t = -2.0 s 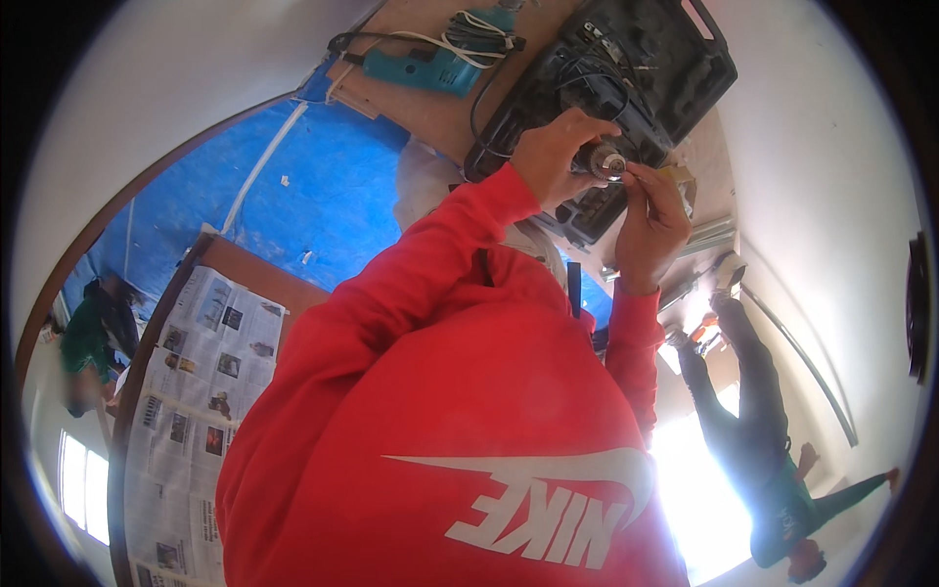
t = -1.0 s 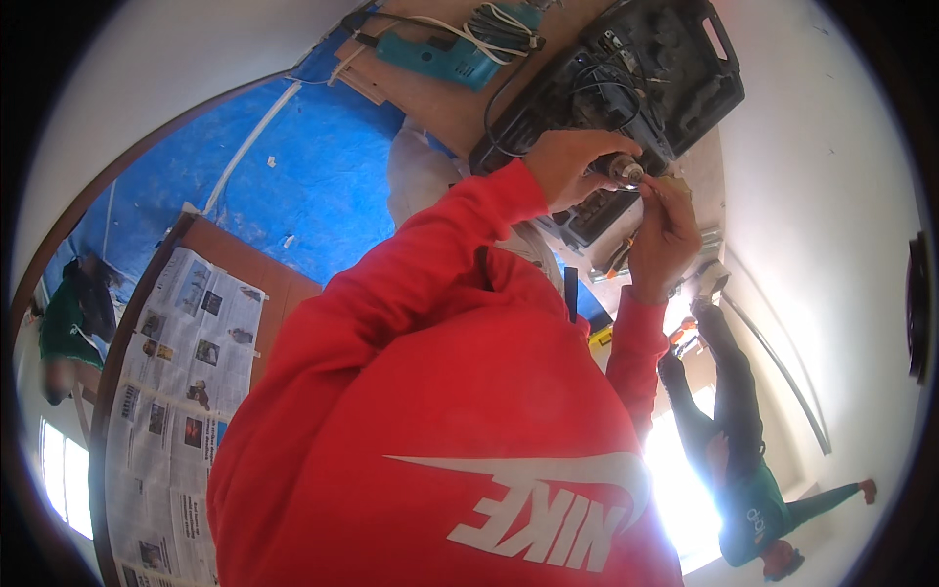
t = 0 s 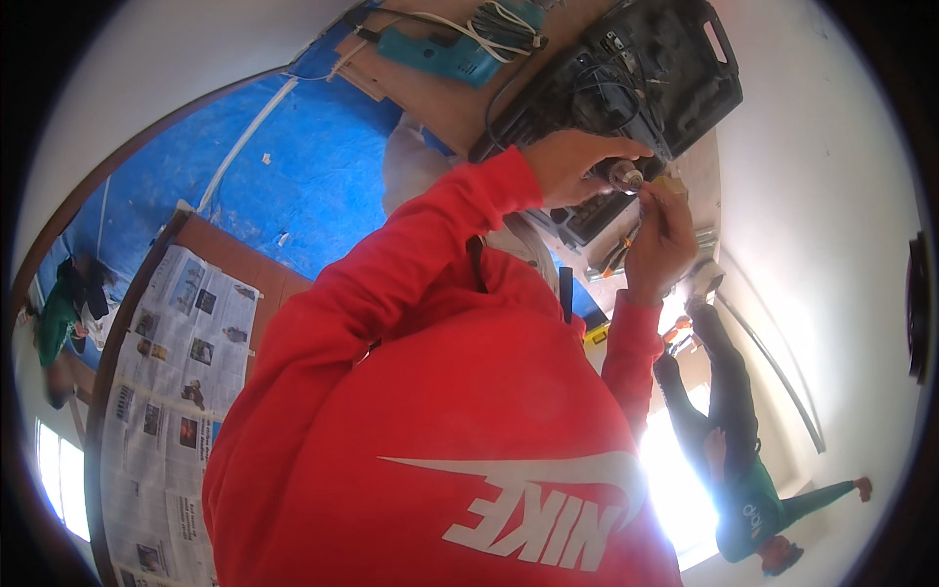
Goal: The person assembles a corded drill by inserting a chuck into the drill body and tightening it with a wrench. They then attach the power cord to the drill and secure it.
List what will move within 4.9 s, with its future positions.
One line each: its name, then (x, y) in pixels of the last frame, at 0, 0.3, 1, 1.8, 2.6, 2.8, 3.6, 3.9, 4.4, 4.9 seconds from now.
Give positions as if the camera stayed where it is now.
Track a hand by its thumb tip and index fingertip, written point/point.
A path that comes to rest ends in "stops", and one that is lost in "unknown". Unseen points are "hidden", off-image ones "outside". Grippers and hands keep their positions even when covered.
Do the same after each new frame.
teal and black hammer drill with silver chuck: (602, 123) (602, 124) (604, 130) (605, 171) (591, 168) (588, 165) (613, 165) (575, 183) (561, 168) (568, 162)
thin metal drill bit: (638, 185) (637, 186) (635, 190) (627, 184) (577, 173) (572, 172) (564, 185) (538, 192) (592, 186) (593, 179)
left hand: (607, 198)/(639, 157) (608, 200)/(646, 154) (607, 200)/(649, 147) (602, 195)/(625, 159) (609, 195)/(592, 163) (607, 191)/(587, 164) (595, 186)/(574, 170) (577, 211)/(578, 180) (583, 186)/(599, 184) (584, 179)/(602, 175)
right hand: (646, 194)/(644, 184) (644, 196)/(643, 187) (637, 198)/(640, 189) (617, 201)/(646, 175) (563, 163)/(581, 134) (558, 161)/(576, 135) (568, 155)/(577, 144) (548, 175)/(562, 144) (545, 165)/(569, 144) (558, 148)/(581, 137)

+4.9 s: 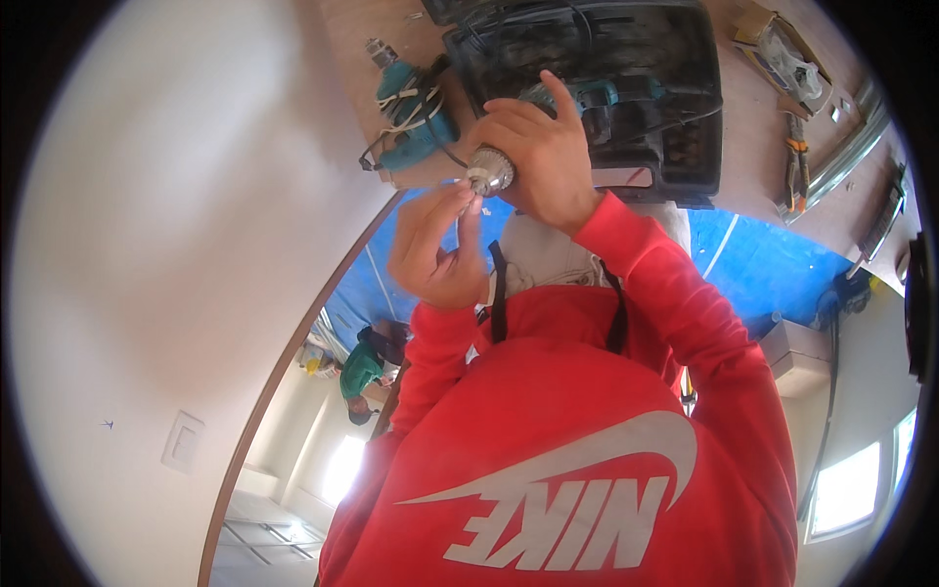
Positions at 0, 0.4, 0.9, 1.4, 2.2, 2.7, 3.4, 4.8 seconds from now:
teal and black hammer drill with silver chuck: (502, 164) (498, 163) (498, 159) (495, 160) (501, 164) (498, 157) (498, 162) (497, 143)
thin metal drill bit: (475, 192) (476, 190) (480, 184) (471, 182) (459, 177) (472, 182) (475, 194) (459, 194)
left hand: (474, 197)/(465, 189) (508, 179)/(472, 146) (497, 188)/(468, 164) (469, 190)/(461, 181) (447, 191)/(443, 179) (460, 199)/(454, 194) (528, 180)/(463, 161) (508, 166)/(460, 148)
right hand: (480, 164)/(478, 139) (474, 158)/(478, 137) (480, 160)/(475, 136) (479, 165)/(473, 138) (501, 175)/(457, 131) (482, 166)/(469, 130) (490, 158)/(477, 138) (478, 150)/(479, 128)

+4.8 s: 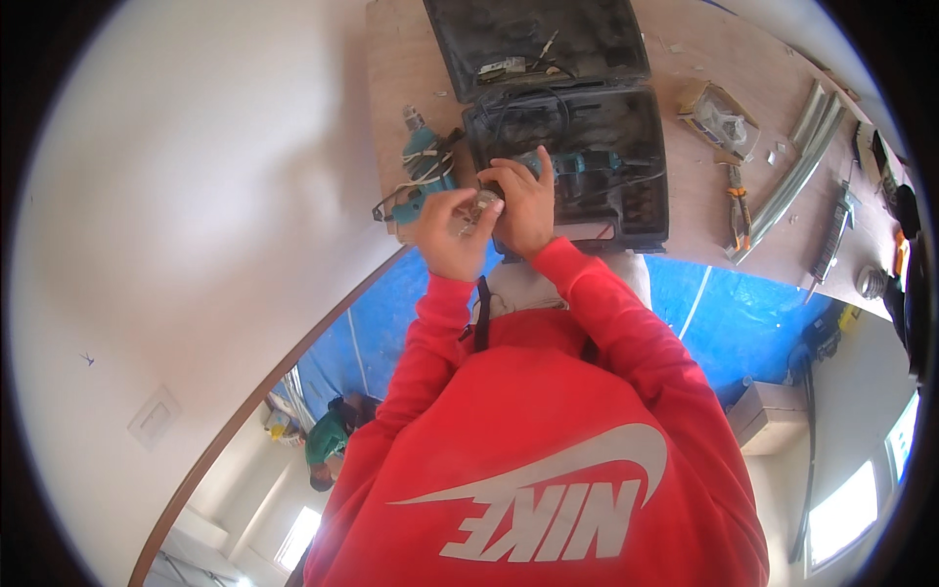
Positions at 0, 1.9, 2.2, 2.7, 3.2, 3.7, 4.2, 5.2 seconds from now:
left hand: (503, 206)/(470, 190) (496, 189)/(465, 198) (504, 201)/(465, 203) (463, 220)/(455, 219) (464, 219)/(460, 216) (464, 228)/(459, 215) (465, 227)/(458, 221) (475, 230)/(458, 226)
right hand: (481, 198)/(483, 180) (477, 200)/(474, 181) (479, 208)/(476, 185) (470, 212)/(474, 188) (471, 214)/(476, 193) (474, 213)/(477, 194) (477, 209)/(477, 193) (489, 223)/(470, 192)

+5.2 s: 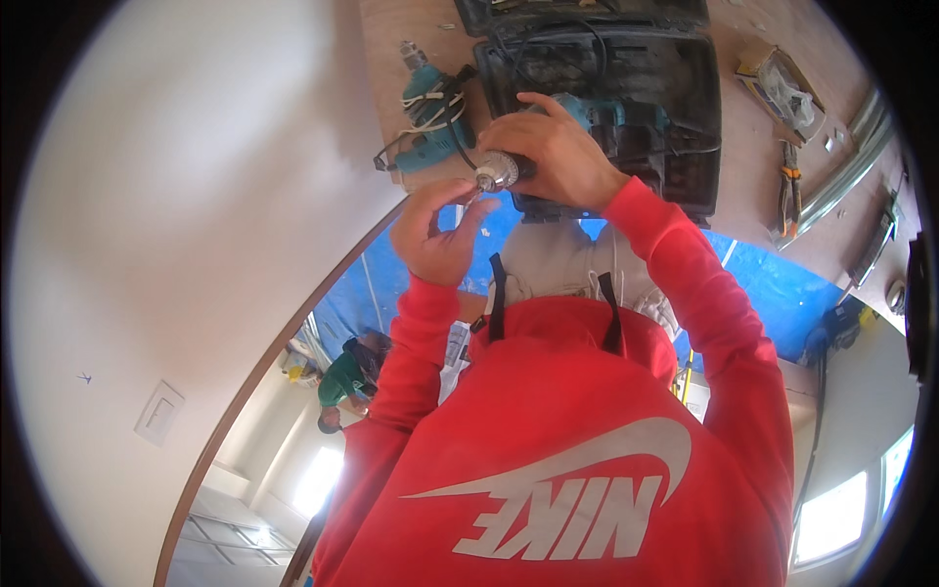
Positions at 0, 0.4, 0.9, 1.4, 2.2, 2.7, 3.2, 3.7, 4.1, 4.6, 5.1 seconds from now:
teal and black hammer drill with silver chuck: (518, 166) (510, 163) (502, 162) (541, 136) (521, 161) (532, 283) (435, 347) (467, 376) (514, 470) (532, 519) (579, 456)
thin metal drill bit: (472, 197) (482, 200) (473, 199) (478, 169) (433, 185) (430, 212) (381, 306) (407, 325) (450, 344) (514, 372) (584, 401)
black-handled chuck key: hidden hidden hidden hidden (642, 106) (705, 249) (488, 295) (526, 306) (760, 570) outside (643, 539)
left hand: (489, 194)/(467, 190) (522, 173)/(480, 173) (515, 157)/(481, 175) (514, 136)/(480, 144) (484, 143)/(468, 143) (501, 234)/(502, 187) (328, 383)/(489, 230) (361, 418)/(511, 249) (479, 577)/(588, 315) outside/(622, 400) (418, 420)/(650, 342)
right hand: (507, 182)/(483, 145) (509, 169)/(495, 147) (499, 161)/(493, 143) (569, 145)/(562, 101) (638, 106)/(621, 83) (645, 296)/(630, 248) (480, 333)/(467, 306) (503, 349)/(497, 326) outside/(611, 479) outside/(567, 561) outside/(646, 463)

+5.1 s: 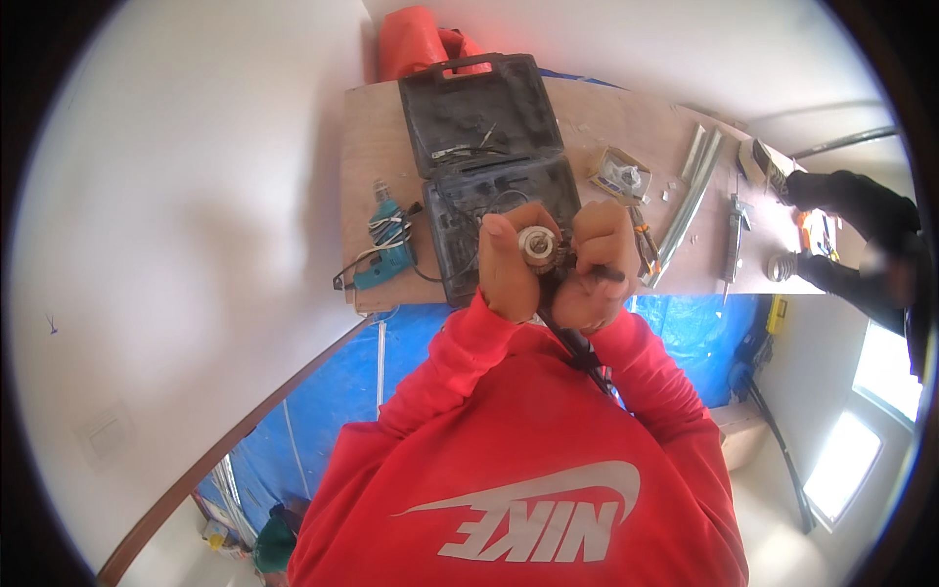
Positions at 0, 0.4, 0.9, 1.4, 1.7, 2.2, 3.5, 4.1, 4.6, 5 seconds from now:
teal and black hammer drill with silver chuck: (552, 296) (558, 307) (567, 328) (560, 301) (554, 292) (499, 253) (458, 233) (458, 236) (463, 227) (455, 227)
thin metal drill bit: (538, 247) (540, 274) (547, 268) (553, 262) (515, 229) (479, 200) hidden hidden hidden (436, 203)
black-handled chuck key: (602, 273) (593, 236) (587, 308) (576, 260) (577, 247) (568, 232) (464, 208) stops
left hand: (489, 212)/(558, 247) (534, 235)/(558, 261) (557, 253)/(580, 277) (541, 225)/(558, 249) (539, 210)/(549, 235) (462, 183)/(492, 208) (434, 192)/(454, 201) (422, 189)/(458, 202) (426, 192)/(453, 202) (424, 198)/(446, 210)
right hand: (619, 283)/(578, 256) (617, 201)/(583, 174) (565, 333)/(593, 277) (577, 227)/(581, 244) (579, 224)/(576, 239) (562, 219)/(558, 223) (467, 210)/(468, 203) (467, 213)/(463, 205) (473, 207)/(465, 197) (453, 211)/(459, 203)

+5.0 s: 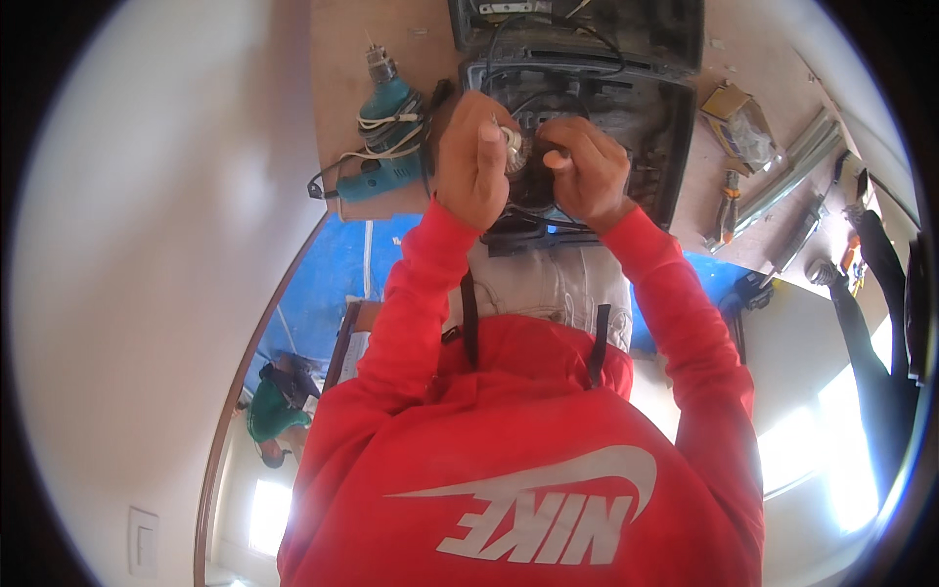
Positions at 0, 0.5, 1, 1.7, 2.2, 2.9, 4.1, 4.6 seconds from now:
teal and black hammer drill with silver chuck: (530, 185) (525, 161) (548, 145) (557, 184) (544, 191) (539, 183) (531, 191) (520, 197)
thin metal drill bit: (497, 126) hidden hidden hidden hidden hidden (503, 146) (477, 153)
black-handled chuck key: (546, 150) (537, 130) (560, 119) (577, 144) (601, 148) (592, 158) (532, 152) (540, 161)
left hand: (480, 126)/(509, 130) (466, 90)/(516, 119) (519, 76)/(526, 108) (539, 106)/(547, 131) (507, 104)/(528, 124) (548, 151)/(512, 136) (492, 126)/(510, 142) (461, 145)/(493, 156)
right hand: (529, 151)/(539, 132) (552, 116)/(537, 144) (581, 92)/(551, 128) (596, 122)/(564, 158) (605, 150)/(601, 164) (589, 173)/(563, 179) (553, 167)/(530, 149) (520, 201)/(522, 147)

